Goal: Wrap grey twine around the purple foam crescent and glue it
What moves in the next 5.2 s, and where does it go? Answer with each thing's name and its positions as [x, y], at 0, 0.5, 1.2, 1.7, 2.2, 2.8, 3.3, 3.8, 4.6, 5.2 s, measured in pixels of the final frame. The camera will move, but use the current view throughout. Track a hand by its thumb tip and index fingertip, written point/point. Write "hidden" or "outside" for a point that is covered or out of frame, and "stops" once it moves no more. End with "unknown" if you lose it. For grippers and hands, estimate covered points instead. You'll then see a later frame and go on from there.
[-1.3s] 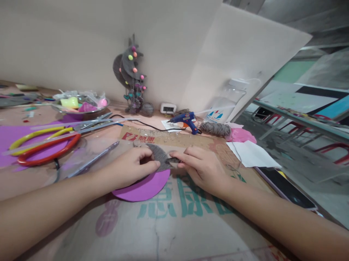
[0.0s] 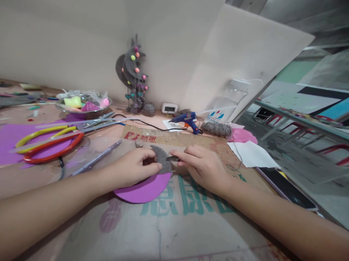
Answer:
purple foam crescent partly wrapped in grey twine: [162, 175] [162, 175] [162, 175] [164, 172] [164, 173] [160, 151] [169, 146] [168, 146] [165, 139] [168, 142]
small thread snips: [174, 159] [176, 157] [174, 159] [184, 143] [166, 135] [127, 133] stops
left hand: [161, 165]/[154, 171] [161, 164]/[153, 170] [162, 165]/[153, 171] [164, 161]/[154, 169] [164, 160]/[154, 169] [157, 141]/[150, 152] [157, 139]/[154, 148] [159, 144]/[152, 157] [158, 141]/[155, 149] [159, 147]/[154, 158]
right hand: [180, 161]/[172, 153] [181, 161]/[173, 152] [179, 162]/[171, 154] [189, 145]/[181, 135] [167, 140]/[159, 132] [170, 129]/[161, 133] [174, 138]/[177, 143] [172, 157]/[170, 159] [178, 136]/[180, 148] [165, 151]/[167, 156]

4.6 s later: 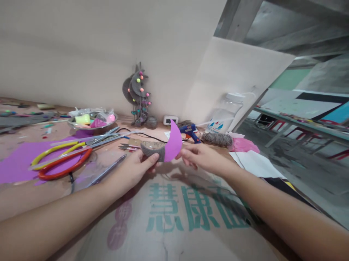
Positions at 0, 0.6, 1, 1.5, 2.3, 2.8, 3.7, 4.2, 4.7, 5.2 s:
purple foam crescent partly wrapped in grey twine: [168, 152] [170, 155] [168, 156] [164, 151] [170, 161] [167, 157] stops
blue hot glue gun: [189, 130] [189, 130] [189, 130] [189, 130] [193, 129] [210, 124] [196, 177] [196, 177] [196, 176] [197, 173]
left hand: [161, 154]/[158, 162] [163, 161]/[157, 171] [161, 157]/[156, 170] [159, 152]/[156, 165] [162, 157]/[157, 168] [158, 153]/[155, 161] [160, 156]/[158, 160] stops
right hand: [180, 149]/[182, 160] [168, 164]/[170, 168] [170, 170]/[171, 174] [201, 142]/[205, 148] [195, 138]/[196, 133] [197, 135]/[194, 136] [184, 186]/[192, 182] stops

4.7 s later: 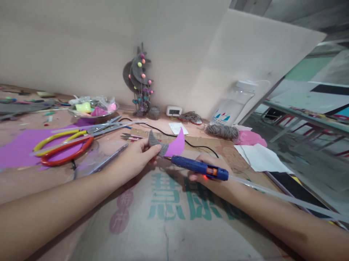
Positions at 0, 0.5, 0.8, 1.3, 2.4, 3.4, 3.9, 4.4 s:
blue hot glue gun: [200, 167] [201, 165] [202, 163] [203, 159] [204, 154] [192, 120] stops

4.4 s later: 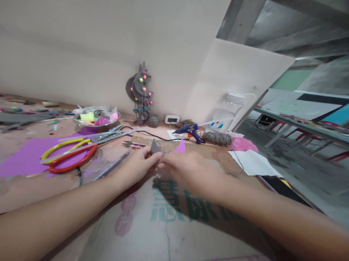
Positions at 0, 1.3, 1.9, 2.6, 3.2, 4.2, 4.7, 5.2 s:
purple foam crescent partly wrapped in grey twine: [170, 153] [174, 168] [176, 172] [183, 180] [176, 164] [168, 167] [168, 168] [170, 181]
left hand: [163, 154]/[161, 160] [167, 162]/[162, 171] [170, 166]/[169, 171] [170, 170]/[172, 175] [156, 162]/[163, 155] [165, 154]/[160, 166] [163, 155]/[160, 164] [167, 166]/[169, 171]
right hand: [164, 166]/[162, 168] [182, 154]/[181, 157] [181, 155]/[180, 157] [184, 153]/[186, 155] [185, 144]/[177, 155] [174, 159]/[175, 167] [175, 157]/[175, 167] [175, 151]/[172, 151]

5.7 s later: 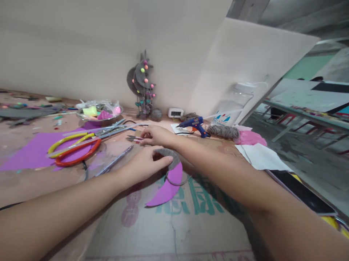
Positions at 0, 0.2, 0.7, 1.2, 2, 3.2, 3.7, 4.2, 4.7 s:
small thread snips: [138, 139] [140, 137] [147, 138] [146, 133] [183, 167] [177, 169] [175, 172] [176, 171] [173, 171]
right hand: [141, 142]/[143, 140] [143, 137]/[146, 136] [156, 137]/[157, 139] [151, 134]/[150, 133] [188, 167]/[181, 160] [188, 170]/[178, 162] [189, 175]/[177, 167] [191, 171]/[179, 164] [189, 173]/[176, 165]

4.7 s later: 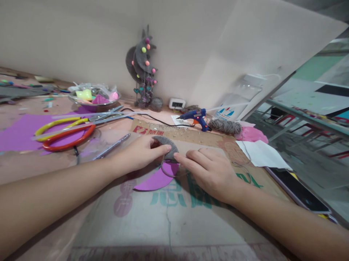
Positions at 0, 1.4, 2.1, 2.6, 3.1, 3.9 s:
purple foam crescent partly wrapped in grey twine: [170, 166] [172, 162] [170, 163] [171, 156] [171, 154] [168, 147]
small thread snips: [173, 161] [190, 134] [160, 115] [147, 127] [147, 127] hidden
blue hot glue gun: [196, 116] [196, 116] [196, 116] [196, 116] [195, 115] [211, 139]
left hand: [171, 147]/[169, 156] [171, 145]/[173, 151] [169, 146]/[172, 151] [168, 139]/[162, 152] [168, 138]/[161, 151] [163, 131]/[157, 144]
right hand: [189, 166]/[176, 156] [196, 147]/[188, 139] [166, 127]/[158, 121] [205, 120]/[207, 119] [192, 122]/[196, 122] [200, 145]/[198, 152]

